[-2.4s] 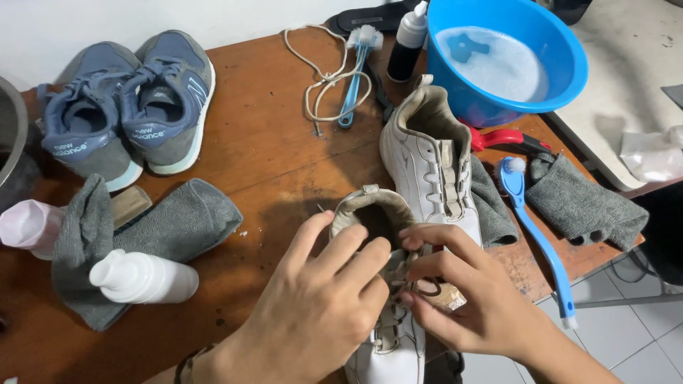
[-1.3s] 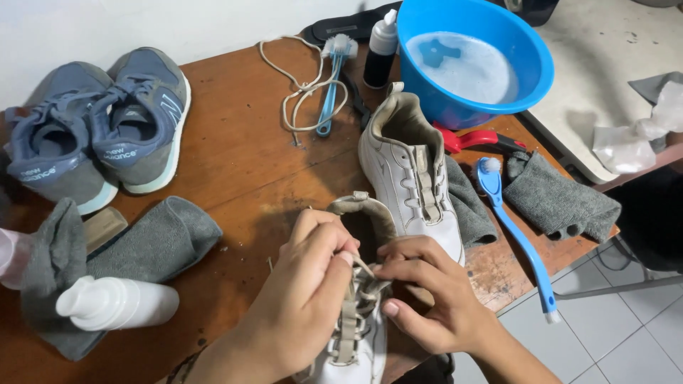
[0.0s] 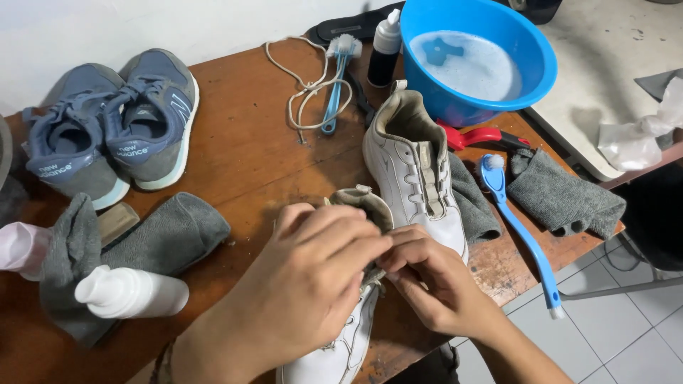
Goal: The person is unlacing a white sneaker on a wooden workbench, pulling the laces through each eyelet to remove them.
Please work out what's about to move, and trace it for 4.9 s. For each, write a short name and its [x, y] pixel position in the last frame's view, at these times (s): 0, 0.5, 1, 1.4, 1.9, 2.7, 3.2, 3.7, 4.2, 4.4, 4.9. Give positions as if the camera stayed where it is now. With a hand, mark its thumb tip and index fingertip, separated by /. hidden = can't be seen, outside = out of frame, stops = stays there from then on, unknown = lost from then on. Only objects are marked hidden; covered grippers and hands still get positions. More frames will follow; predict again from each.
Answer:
white sneaker: [344, 299] [338, 288] [337, 298] [341, 287] [340, 297] [339, 307] [355, 310] [359, 310] [361, 308] [364, 306] [369, 310]
beige shoelace: [368, 277] [318, 227] [355, 287] [335, 237] [350, 269] [343, 287] [345, 295] [346, 290] [339, 295] [343, 287] [346, 296]
left hand: [362, 269]/[389, 245] [254, 153]/[247, 158] [353, 259]/[363, 265] [326, 189]/[331, 190] [329, 268]/[347, 257] [331, 287]/[304, 285] [341, 290]/[332, 299] [336, 288]/[309, 305] [321, 292]/[326, 296] [334, 290]/[337, 286] [337, 286]/[336, 293]
right hand: [394, 272]/[389, 272] [403, 273]/[398, 273] [383, 292]/[370, 268] [387, 284]/[385, 277] [383, 282]/[354, 243] [355, 284]/[359, 272] [363, 296]/[360, 278] [388, 282]/[392, 290] [379, 298]/[376, 301] [372, 307]/[360, 269] [362, 301]/[351, 297]

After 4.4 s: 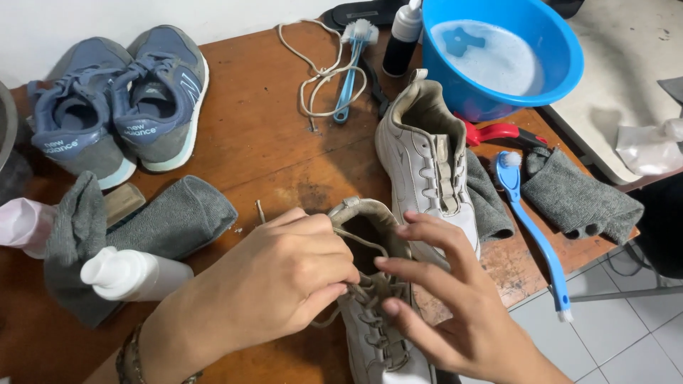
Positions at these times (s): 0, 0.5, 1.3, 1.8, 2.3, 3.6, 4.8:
white sneaker: [379, 304] [383, 307] [383, 302] [383, 304] [389, 299] [390, 295] [392, 300]
beige shoelace: [357, 283] [360, 293] [365, 274] [359, 284] [362, 271] [449, 210] [346, 278]
left hand: [349, 285]/[352, 281] [352, 282]/[351, 289] [347, 279]/[350, 289] [350, 279]/[344, 287] [353, 277]/[347, 282] [334, 290]/[330, 299] [395, 323]/[369, 309]
right hand: [389, 305]/[377, 266] [376, 298]/[365, 293] [384, 256]/[377, 264] [364, 293]/[371, 288] [386, 280]/[359, 268] [600, 117]/[593, 117] [418, 283]/[411, 297]

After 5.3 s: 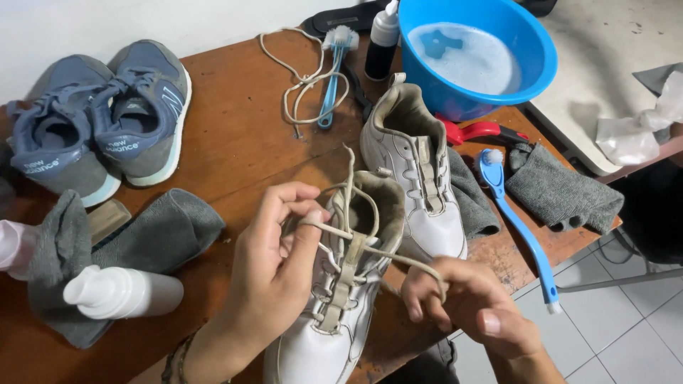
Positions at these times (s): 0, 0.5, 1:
white sneaker: [344, 279] [337, 278] [331, 287]
beige shoelace: [363, 243] [362, 266] [331, 249]
left hand: [314, 218]/[317, 199] [297, 211]/[300, 213] [314, 262]/[301, 293]
right hand: [483, 316]/[418, 306] [680, 326]/[581, 383] [382, 319]/[366, 260]

